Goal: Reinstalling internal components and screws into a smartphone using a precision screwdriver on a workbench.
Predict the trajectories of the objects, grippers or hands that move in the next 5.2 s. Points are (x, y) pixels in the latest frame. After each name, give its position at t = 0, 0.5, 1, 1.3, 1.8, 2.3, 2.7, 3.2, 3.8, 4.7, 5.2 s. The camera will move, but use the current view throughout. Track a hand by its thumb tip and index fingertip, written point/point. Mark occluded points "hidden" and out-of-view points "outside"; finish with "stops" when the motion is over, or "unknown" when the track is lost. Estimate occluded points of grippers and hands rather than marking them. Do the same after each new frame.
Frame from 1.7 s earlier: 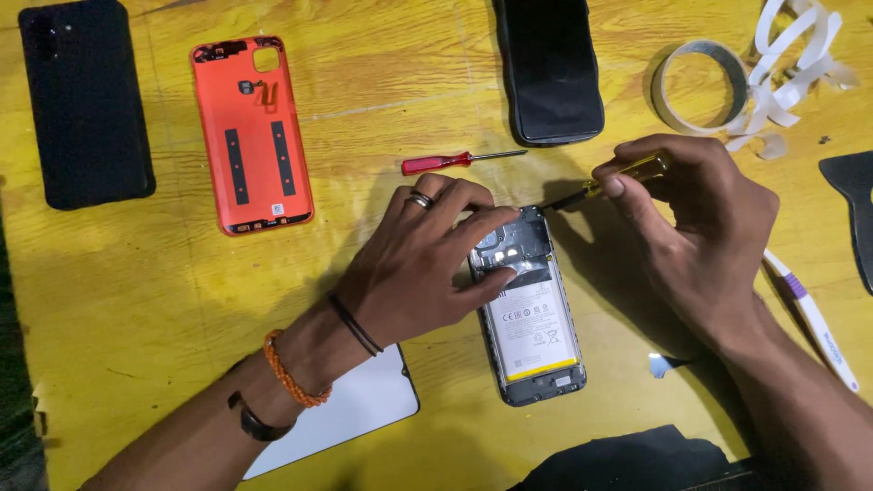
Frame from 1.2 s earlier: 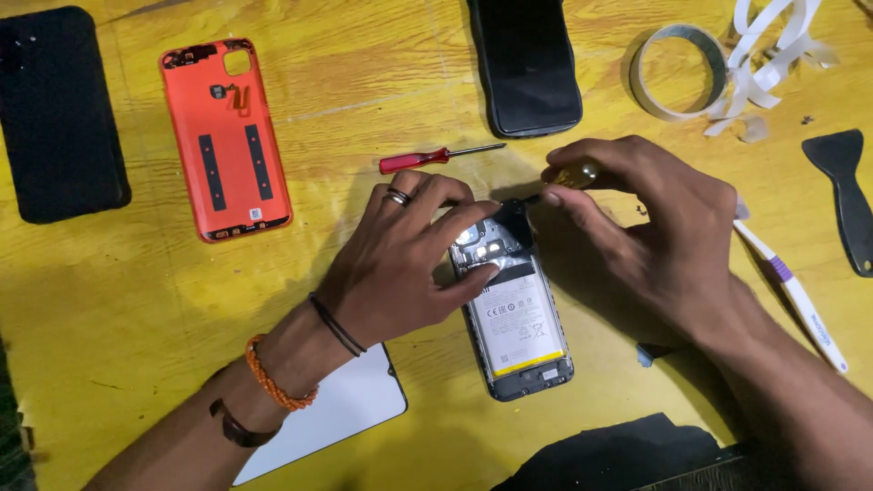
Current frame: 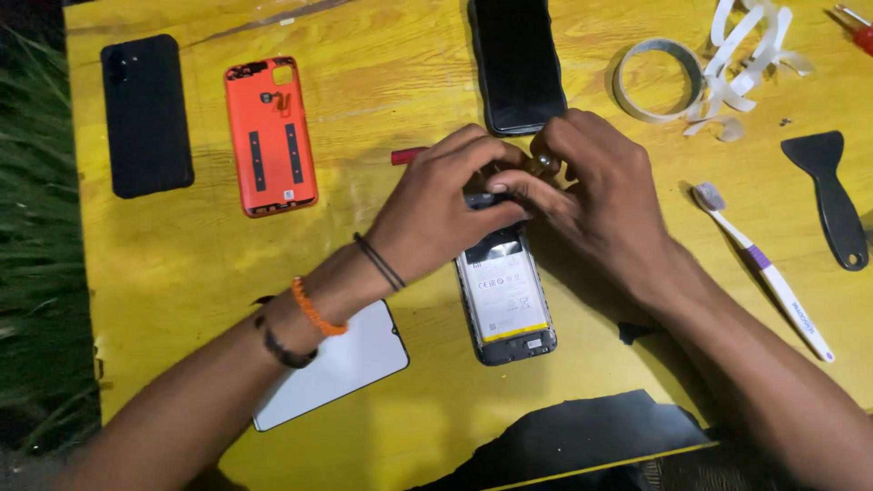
yellow-handled precision screwdriver: (543, 165) (518, 159) (528, 159) (541, 149) (529, 144) (525, 150) (525, 155) (529, 143) (532, 151) (533, 150) (544, 155)
left hand: (518, 205)/(516, 171) (522, 181)/(532, 164) (524, 181)/(534, 158) (525, 174)/(528, 156) (517, 170)/(520, 158) (517, 180)/(524, 169) (527, 181)/(515, 156) (521, 175)/(520, 151) (526, 178)/(525, 165) (518, 180)/(531, 130) (578, 469)/outside
right hand: (491, 186)/(548, 174) (532, 156)/(520, 137) (531, 160)/(521, 133) (525, 158)/(520, 121) (511, 161)/(531, 131) (517, 159)/(516, 135) (510, 161)/(507, 128) (511, 159)/(520, 132) (510, 170)/(524, 141) (507, 171)/(524, 141) (517, 174)/(527, 148)

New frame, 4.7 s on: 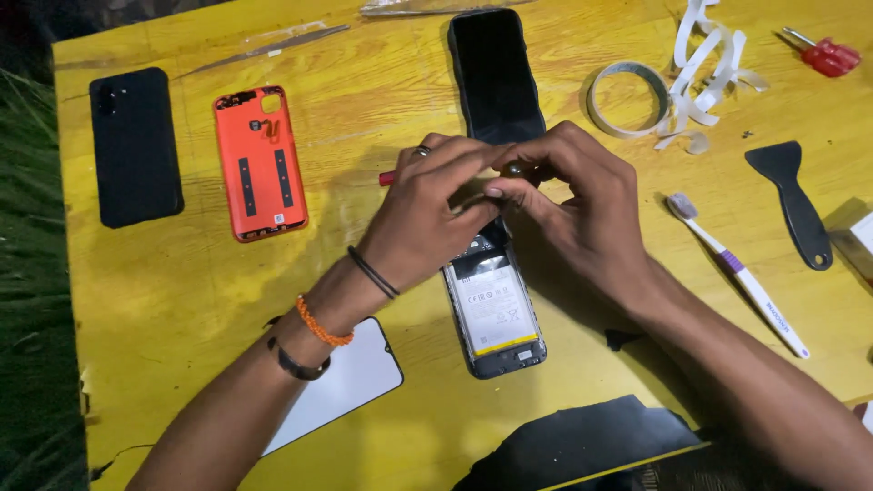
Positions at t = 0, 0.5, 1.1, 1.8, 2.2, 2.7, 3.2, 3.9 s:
yellow-handled precision screwdriver: (511, 172) (521, 177) (515, 185) (510, 190) (515, 170) (534, 176) (735, 75) (670, 160)
left hand: (499, 200)/(509, 154) (556, 475)/outside (386, 485)/(403, 420) (389, 312)/(394, 266) (507, 194)/(508, 183) (490, 227)/(490, 176) (476, 309)/(473, 254) (488, 321)/(479, 263)
right hand: (487, 192)/(502, 165) (497, 196)/(505, 171) (492, 200)/(504, 181) (485, 205)/(500, 184) (494, 187)/(507, 165) (536, 149)/(549, 139) (772, 60)/(773, 51) (654, 142)/(670, 152)

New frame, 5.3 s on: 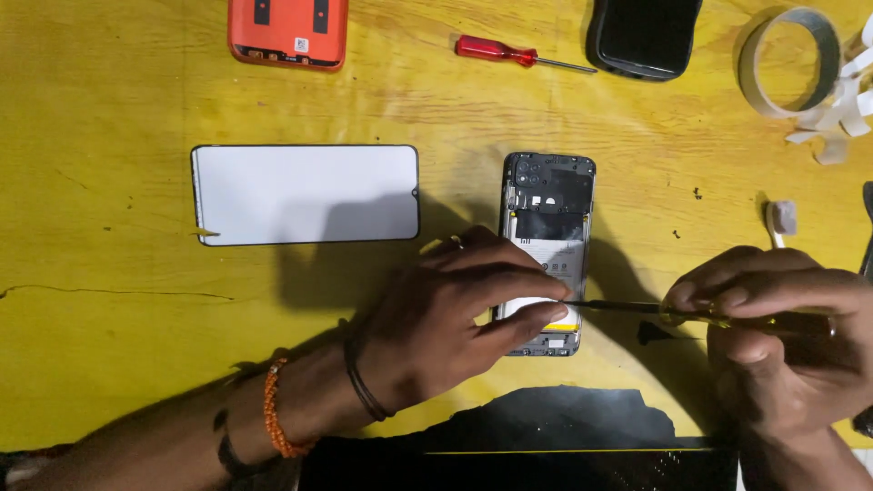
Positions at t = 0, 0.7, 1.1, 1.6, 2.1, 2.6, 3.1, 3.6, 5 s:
yellow-handled precision screwdriver: (698, 314) (691, 314) (677, 316) (672, 313) (742, 209) (621, 134) (601, 134) (577, 135) (587, 114)
left hand: (557, 314)/(564, 292) (554, 309)/(556, 296) (548, 308)/(549, 295) (551, 312)/(560, 262) (500, 313)/(528, 242) (519, 317)/(538, 213) (521, 313)/(539, 214) (518, 290)/(525, 242) (547, 135)/(559, 124)
right hand: (751, 347)/(742, 308) (735, 344)/(733, 304) (701, 338)/(716, 298) (684, 332)/(715, 298) (812, 178)/(777, 178) (612, 129)/(638, 105) (592, 134)/(623, 106) (520, 161)/(588, 130) (578, 159)/(583, 81)

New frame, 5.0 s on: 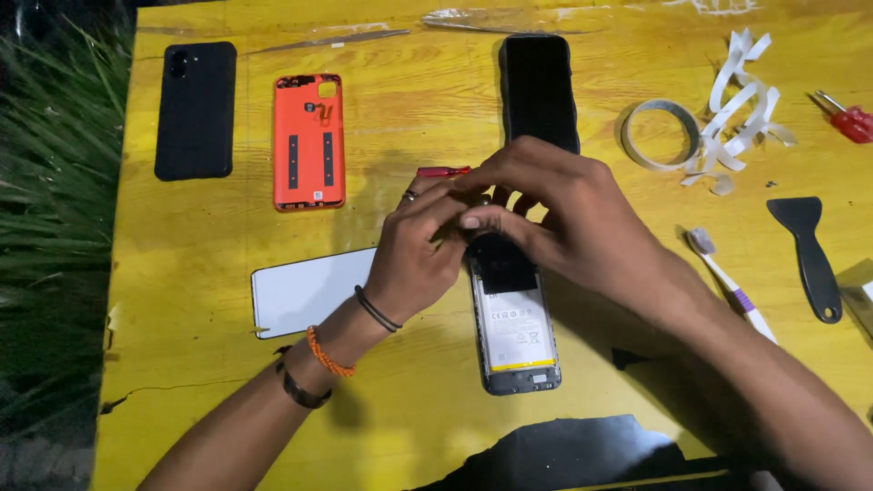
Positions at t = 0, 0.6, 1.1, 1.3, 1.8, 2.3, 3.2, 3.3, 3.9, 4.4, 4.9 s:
yellow-handled precision screwdriver: (483, 202) (480, 205) (472, 207) (472, 204) (473, 214) (481, 212) (480, 207) (480, 206) (512, 193) (734, 163) (680, 222)
left hand: (473, 219)/(480, 211) (471, 220)/(477, 211) (474, 219)/(478, 211) (484, 219)/(472, 210) (486, 225)/(480, 206) (476, 220)/(483, 217) (489, 314)/(473, 227) (492, 314)/(470, 230) (493, 313)/(475, 230) (524, 339)/(533, 266) (599, 464)/(640, 478)
right hand: (468, 227)/(460, 187) (471, 218)/(455, 195) (466, 224)/(459, 200) (463, 218)/(481, 201) (465, 221)/(469, 209) (464, 228)/(464, 207) (467, 226)/(479, 197) (466, 227)/(469, 196) (503, 193)/(516, 175) (824, 141)/(798, 125) (683, 187)/(692, 202)

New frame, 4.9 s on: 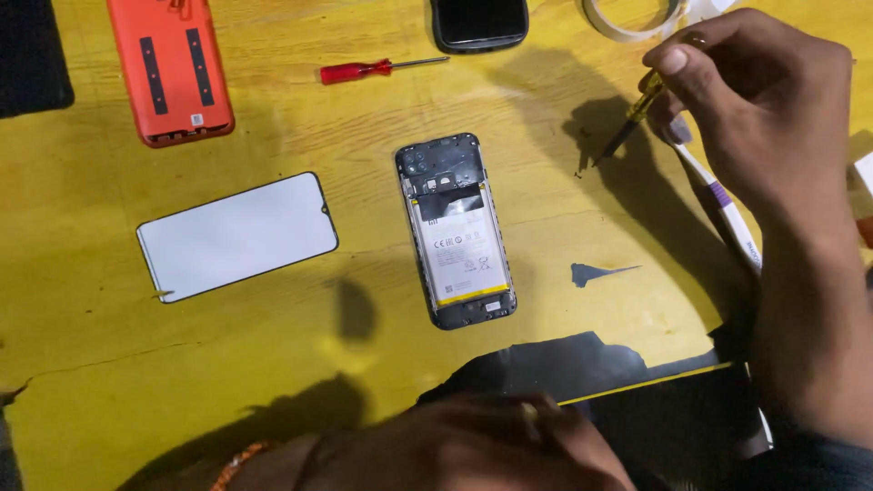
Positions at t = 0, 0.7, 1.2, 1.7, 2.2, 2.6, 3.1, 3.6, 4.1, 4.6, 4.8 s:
yellow-handled precision screwdriver: (647, 98) (655, 66) (648, 67) (648, 67) (639, 78) (575, 186) (551, 206) (642, 127) (684, 81) (655, 131) (651, 133)
tiny black screw: (578, 173) (578, 173) (578, 173) (572, 120) (545, 138) (487, 239) (471, 254) (540, 170) (563, 129) (537, 175) (531, 180)
left hand: (521, 415)/(563, 433) (345, 226)/(373, 248) (352, 233)/(387, 255) (351, 235)/(388, 258) (351, 239)/(392, 253) (451, 267)/(442, 228) (456, 266)/(457, 253) (439, 270)/(444, 255) (557, 202)/(547, 186) (548, 205)/(539, 175) (536, 193)/(531, 179)
right hand: (652, 47)/(663, 69) (678, 8)/(677, 27) (671, 15)/(672, 29) (691, 9)/(683, 23) (697, 16)/(681, 28) (640, 151)/(612, 138) (614, 180)/(593, 164) (758, 70)/(718, 69) (794, 26)/(744, 25) (769, 86)/(723, 74) (756, 90)/(712, 78)

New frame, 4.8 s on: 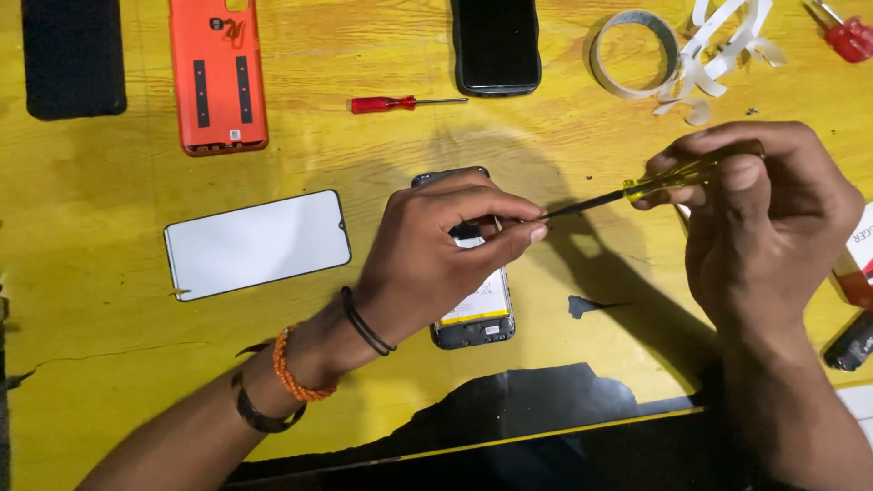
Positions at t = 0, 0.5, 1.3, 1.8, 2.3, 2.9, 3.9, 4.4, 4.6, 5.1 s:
yellow-handled precision screwdriver: (647, 187) (631, 197) (618, 209) (581, 242) (584, 228) (605, 217) (496, 152) (479, 169) (471, 172) (448, 177)
tiny black screw: (537, 220) (531, 228) (524, 229) hidden hidden (512, 232) hidden hidden hidden hidden
left hand: (542, 232)/(539, 219) (539, 238)/(528, 229) (529, 234)/(516, 234) (507, 223)/(497, 239) (513, 238)/(500, 244) (459, 240)/(463, 203) (424, 291)/(427, 240) (421, 291)/(421, 239) stops
right hand: (736, 159)/(700, 144) (711, 171)/(682, 154) (673, 194)/(661, 174) (595, 258)/(628, 230) (610, 222)/(626, 198) (659, 197)/(658, 180) (517, 122)/(527, 118) (498, 145)/(511, 134) (486, 153)/(501, 142) (451, 175)/(472, 156)

